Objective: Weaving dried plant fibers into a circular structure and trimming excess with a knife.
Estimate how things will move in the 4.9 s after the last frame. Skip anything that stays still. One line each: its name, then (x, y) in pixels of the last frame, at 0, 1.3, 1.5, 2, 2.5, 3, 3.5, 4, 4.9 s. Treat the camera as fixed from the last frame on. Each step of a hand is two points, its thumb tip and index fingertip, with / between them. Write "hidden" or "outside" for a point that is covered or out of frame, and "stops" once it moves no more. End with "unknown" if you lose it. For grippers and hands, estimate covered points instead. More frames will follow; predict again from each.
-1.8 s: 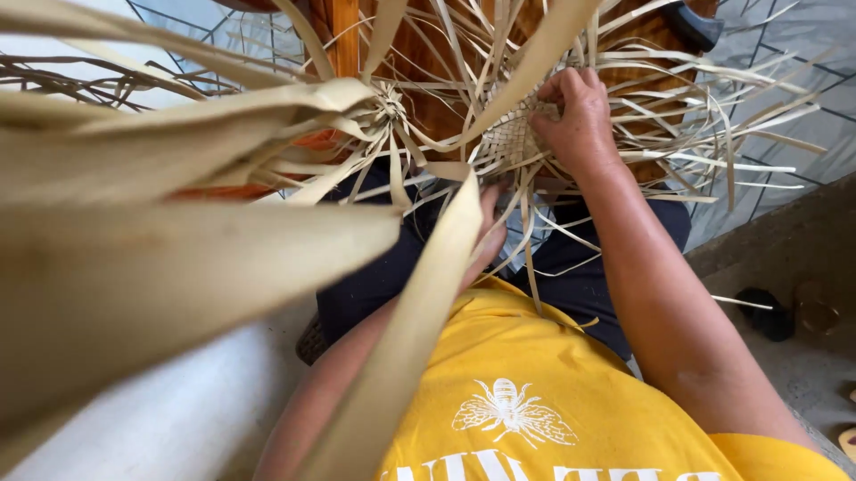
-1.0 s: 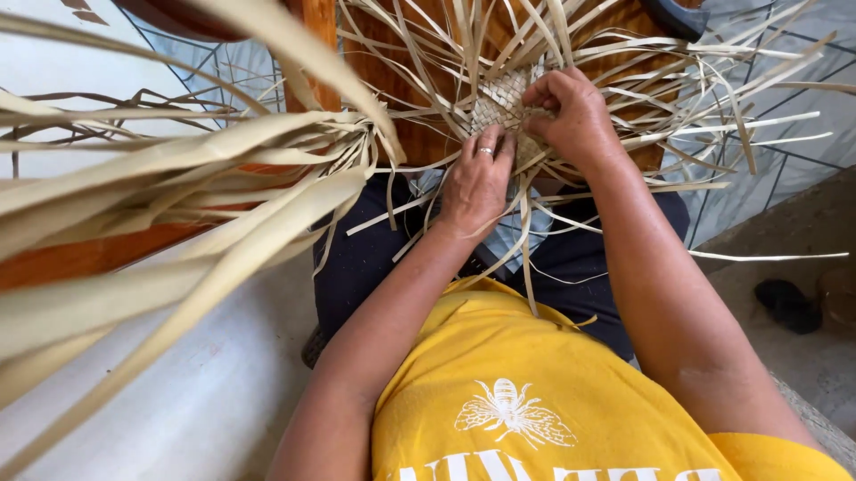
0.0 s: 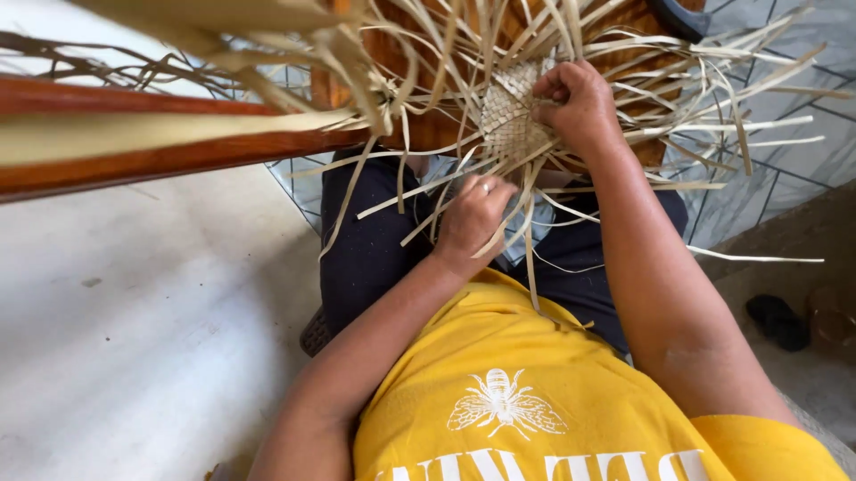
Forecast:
round woven fiber piece with loose strands: (515, 115) (527, 121) (523, 118) (523, 116) (527, 125) (523, 111) (526, 101) stops
left hand: (497, 199)/(514, 185) (524, 189)/(520, 194) (528, 185)/(533, 197) (523, 197)/(527, 200) (512, 211)/(518, 212) (499, 201)/(514, 198) (499, 145)/(527, 117) (506, 140)/(529, 112) (533, 127)/(525, 104)
right hand: (534, 113)/(540, 96) (542, 111)/(548, 91) (540, 113)/(546, 91) (511, 152)/(548, 93) (527, 132)/(542, 92) (544, 118)/(539, 90) stops

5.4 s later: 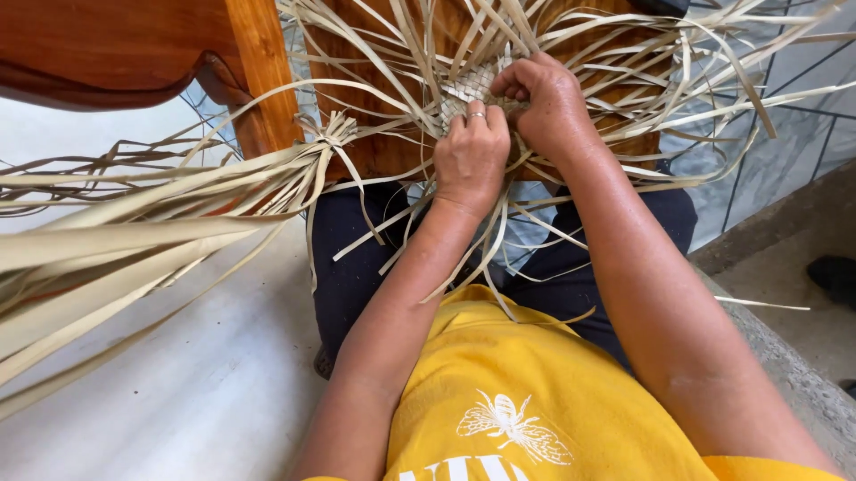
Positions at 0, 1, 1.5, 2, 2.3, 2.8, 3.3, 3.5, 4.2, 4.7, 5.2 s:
round woven fiber piece with loose strands: (484, 96) (496, 95) (495, 90) (484, 119) (496, 115) (492, 113) (481, 110) (483, 112) (496, 112) (490, 120) (501, 125)
left hand: (489, 122)/(488, 120) (496, 119)/(495, 112) (496, 148)/(512, 115) (492, 221)/(499, 197) (512, 197)/(513, 187) (505, 197)/(503, 203) (500, 204)/(502, 212) (457, 226)/(444, 215) (456, 173)/(454, 159) (457, 186)/(452, 166) (474, 278)/(434, 196)
right hand: (521, 113)/(496, 94) (519, 112)/(505, 82) (514, 103)/(512, 72) (497, 119)/(502, 94) (513, 112)/(507, 95) (491, 139)/(501, 87) (488, 95)/(495, 84) (512, 128)/(513, 91) (550, 180)/(519, 150) (500, 208)/(491, 151) (496, 183)/(495, 163)

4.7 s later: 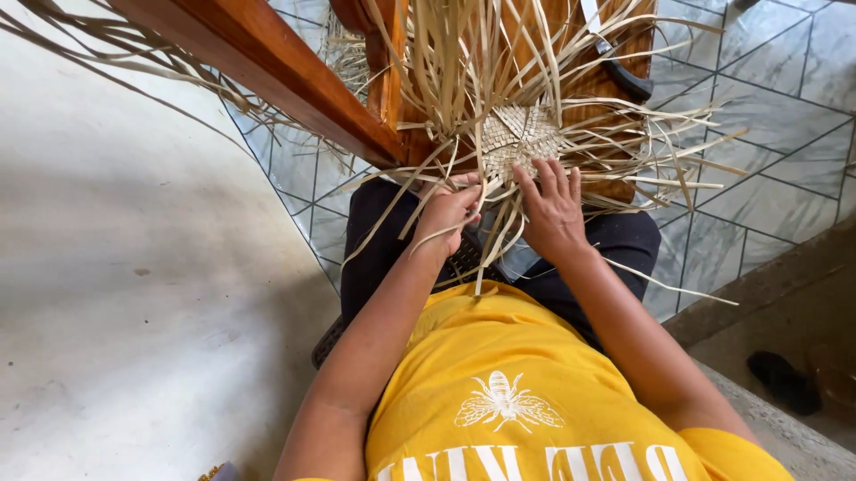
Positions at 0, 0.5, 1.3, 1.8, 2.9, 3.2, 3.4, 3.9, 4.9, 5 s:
round woven fiber piece with loose strands: (520, 144) (530, 143) (552, 198) (547, 206) (539, 212) (540, 217) (541, 222) (546, 233) (547, 236) (567, 234)
left hand: (490, 186)/(484, 177) (521, 208)/(494, 157) (483, 212)/(480, 193) (506, 212)/(490, 187) (537, 175)/(528, 156) (554, 179)/(546, 163) (565, 192)/(556, 173) (558, 199)/(555, 191) (554, 206)/(559, 195) (573, 208)/(589, 183)
right hand: (514, 219)/(517, 166) (520, 187)/(522, 171) (585, 211)/(574, 229) (563, 210)/(560, 224) (557, 220)/(559, 222) (555, 224)/(557, 226) (565, 221)/(568, 223) (625, 201)/(625, 204) (596, 200)/(617, 176) (608, 189)/(627, 168)

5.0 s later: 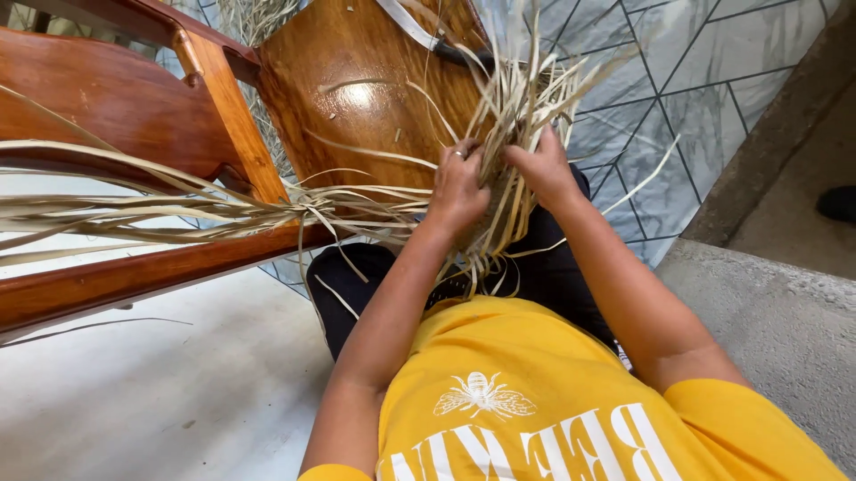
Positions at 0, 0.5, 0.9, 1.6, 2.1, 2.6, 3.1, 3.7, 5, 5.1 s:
round woven fiber piece with loose strands: (492, 214) (488, 198) (472, 181) (479, 187) (478, 198) (491, 221) (499, 199) (494, 201) (472, 197) (469, 193)
left hand: (481, 190)/(484, 160) (476, 153)/(464, 153) (443, 138)/(426, 125) (450, 154)/(436, 141) (458, 172)/(446, 149) (522, 200)/(508, 157) (475, 174)/(471, 153) (460, 190)/(460, 175) (432, 156)/(423, 148) (429, 158)/(420, 150)
right hand: (504, 155)/(512, 126) (498, 147)/(498, 111) (539, 178)/(537, 168) (514, 179)/(514, 181) (504, 191)/(495, 178) (491, 168)/(490, 168) (544, 163)/(538, 163) (529, 139)/(535, 141) (534, 174)/(536, 151) (536, 169)/(535, 137)

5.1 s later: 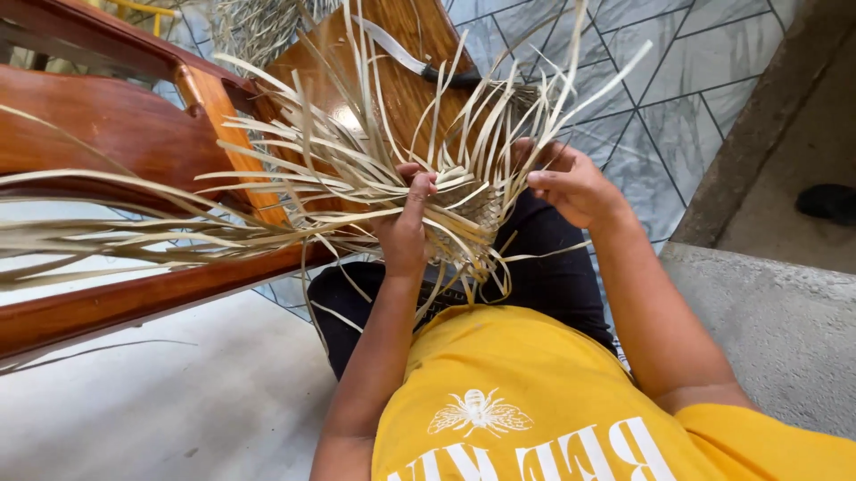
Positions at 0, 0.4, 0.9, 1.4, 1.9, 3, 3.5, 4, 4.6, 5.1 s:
round woven fiber piece with loose strands: (465, 206) (456, 217) (469, 223) (467, 208) (455, 210) (460, 185) (465, 197) (467, 213) (477, 218) (481, 232)
left hand: (427, 174)/(417, 167) (415, 170)/(405, 162) (450, 185)/(424, 153) (444, 169)/(435, 169) (418, 158)/(419, 160) (414, 121)/(425, 127) (445, 118)/(447, 100) (482, 186)/(449, 119) (429, 184)/(419, 173) (480, 154)/(486, 127)
right hand: (527, 181)/(524, 151) (475, 235)/(456, 178) (440, 179)/(460, 173) (502, 201)/(503, 180) (489, 226)/(502, 204) (504, 207)/(501, 184) (459, 213)/(462, 109) (460, 179)/(478, 117) (479, 181)/(474, 158) (461, 201)/(463, 133)

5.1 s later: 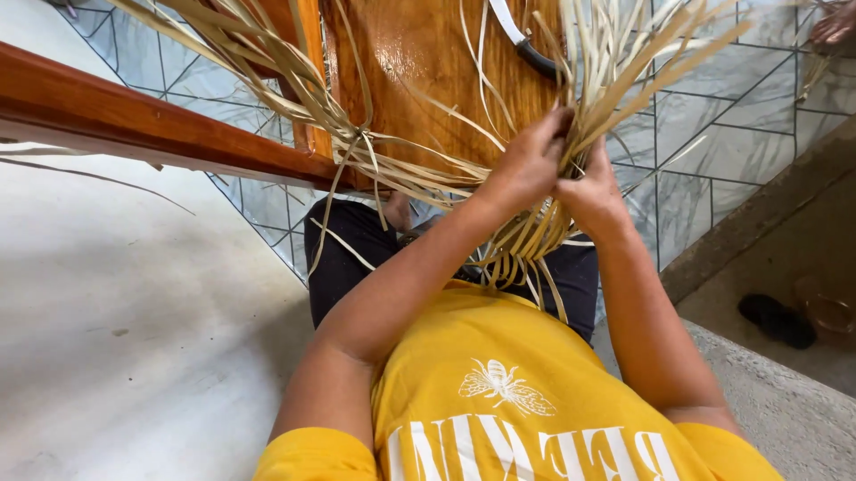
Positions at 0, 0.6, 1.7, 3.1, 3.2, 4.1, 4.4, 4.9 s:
round woven fiber piece with loose strands: (528, 220) (526, 216) (538, 206) (539, 210) (540, 217) (566, 225) (572, 231) (568, 243)
left hand: (565, 146)/(578, 124) (515, 158)/(511, 157) (479, 229)/(480, 223) (485, 262)/(488, 242) (499, 232)/(505, 205) (492, 124)/(498, 104) (544, 159)/(552, 144) (564, 192)/(572, 180)
right hand: (524, 184)/(553, 119) (546, 190)/(562, 161) (590, 145)/(615, 134) (565, 157)/(580, 147) (556, 164)/(565, 155) (604, 185)/(616, 145) (621, 216)/(634, 129) (618, 229)/(628, 198)

